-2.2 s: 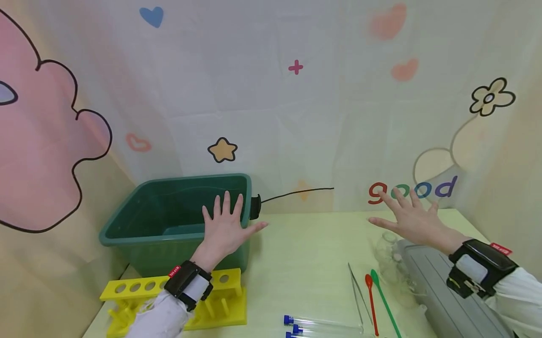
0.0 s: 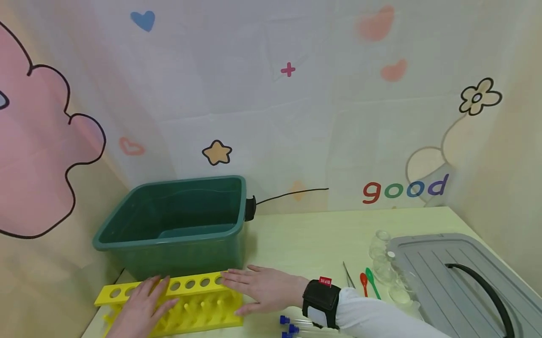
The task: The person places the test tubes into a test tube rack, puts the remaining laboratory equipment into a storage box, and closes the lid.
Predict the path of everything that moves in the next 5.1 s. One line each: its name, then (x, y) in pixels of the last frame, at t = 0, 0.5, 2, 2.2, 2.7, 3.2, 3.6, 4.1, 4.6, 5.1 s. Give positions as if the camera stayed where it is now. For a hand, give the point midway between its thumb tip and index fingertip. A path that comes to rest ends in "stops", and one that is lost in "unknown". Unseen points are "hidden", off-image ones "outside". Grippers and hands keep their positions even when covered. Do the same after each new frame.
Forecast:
yellow test tube rack: (174, 302) (182, 303) (263, 280) (273, 274) (283, 267) (300, 257) (309, 249) (310, 245) (313, 245) (316, 246)
left hand: (185, 282) (192, 281) (259, 261) (252, 261) (247, 263) (265, 251) (272, 242) (273, 235) (277, 233) (278, 233)
right hand: (236, 288) (242, 286) (299, 249) (305, 242) (314, 234) (328, 226) (336, 223) (341, 225) (345, 227) (348, 228)

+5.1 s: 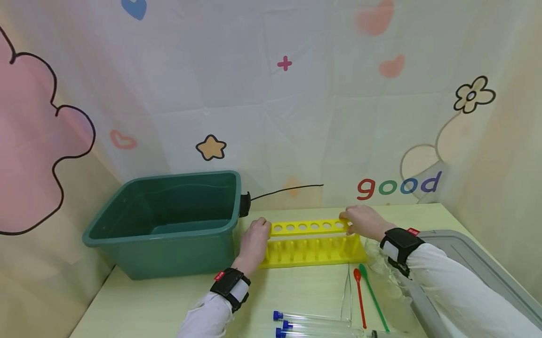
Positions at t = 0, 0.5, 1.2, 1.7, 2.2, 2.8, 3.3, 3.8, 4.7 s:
clear test tube with blue cap: (313, 318) (313, 318) (313, 318) (313, 318) (313, 318) (309, 315) (303, 305) (299, 295) (283, 250)
left hand: (273, 230) (273, 229) (294, 278) (287, 303) (283, 305) (281, 298) (278, 288) (280, 273) (276, 228)

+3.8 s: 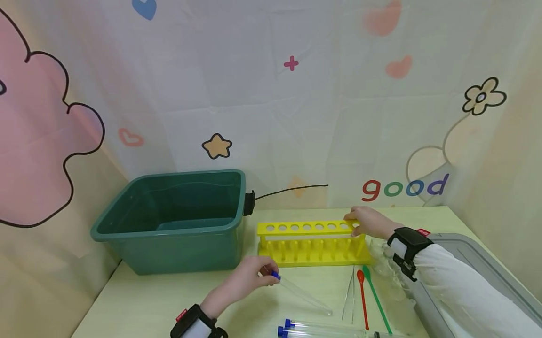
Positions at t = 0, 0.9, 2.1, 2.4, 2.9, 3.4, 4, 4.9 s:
clear test tube with blue cap: (302, 294) (286, 248) (268, 212) (267, 212) (265, 214) (267, 215) (268, 217) (266, 219)
left hand: (283, 272) (279, 227) (271, 193) (269, 193) (269, 195) (273, 197) (274, 201) (273, 203)

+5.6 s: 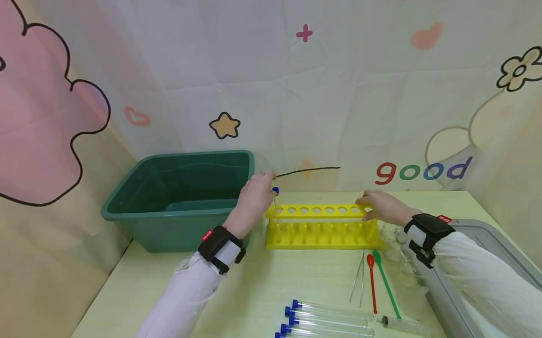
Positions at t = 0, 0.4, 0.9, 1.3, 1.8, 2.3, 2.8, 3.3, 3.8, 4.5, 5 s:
clear test tube with blue cap: (285, 336) (285, 336) (285, 336) hidden hidden hidden hidden hidden (319, 323) (312, 315) (297, 285)
left hand: (280, 186) (286, 206) (300, 256) (302, 305) (305, 337) (303, 335) (300, 337) (300, 337) (298, 325) (295, 298) (285, 264)

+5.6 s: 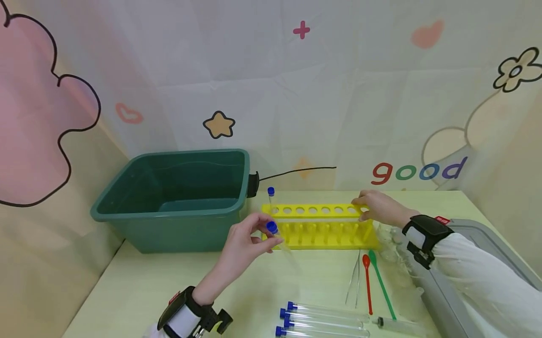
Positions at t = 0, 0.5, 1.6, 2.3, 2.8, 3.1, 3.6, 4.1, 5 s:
clear test tube with blue cap: (285, 249) (284, 225) (288, 193) (285, 197) (286, 202) (286, 205) (287, 209) stops
left hand: (282, 227) (289, 205) (294, 174) (291, 179) (292, 183) (291, 187) stops

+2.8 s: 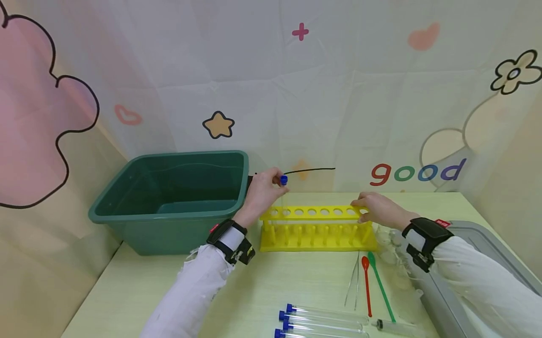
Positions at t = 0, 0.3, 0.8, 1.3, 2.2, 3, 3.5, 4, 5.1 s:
clear test tube with blue cap: (285, 202) (284, 205) (285, 209) stops
left hand: (290, 184) (289, 187) (290, 191) (290, 195) (290, 191) (304, 283) (292, 315) (293, 329) (292, 329)

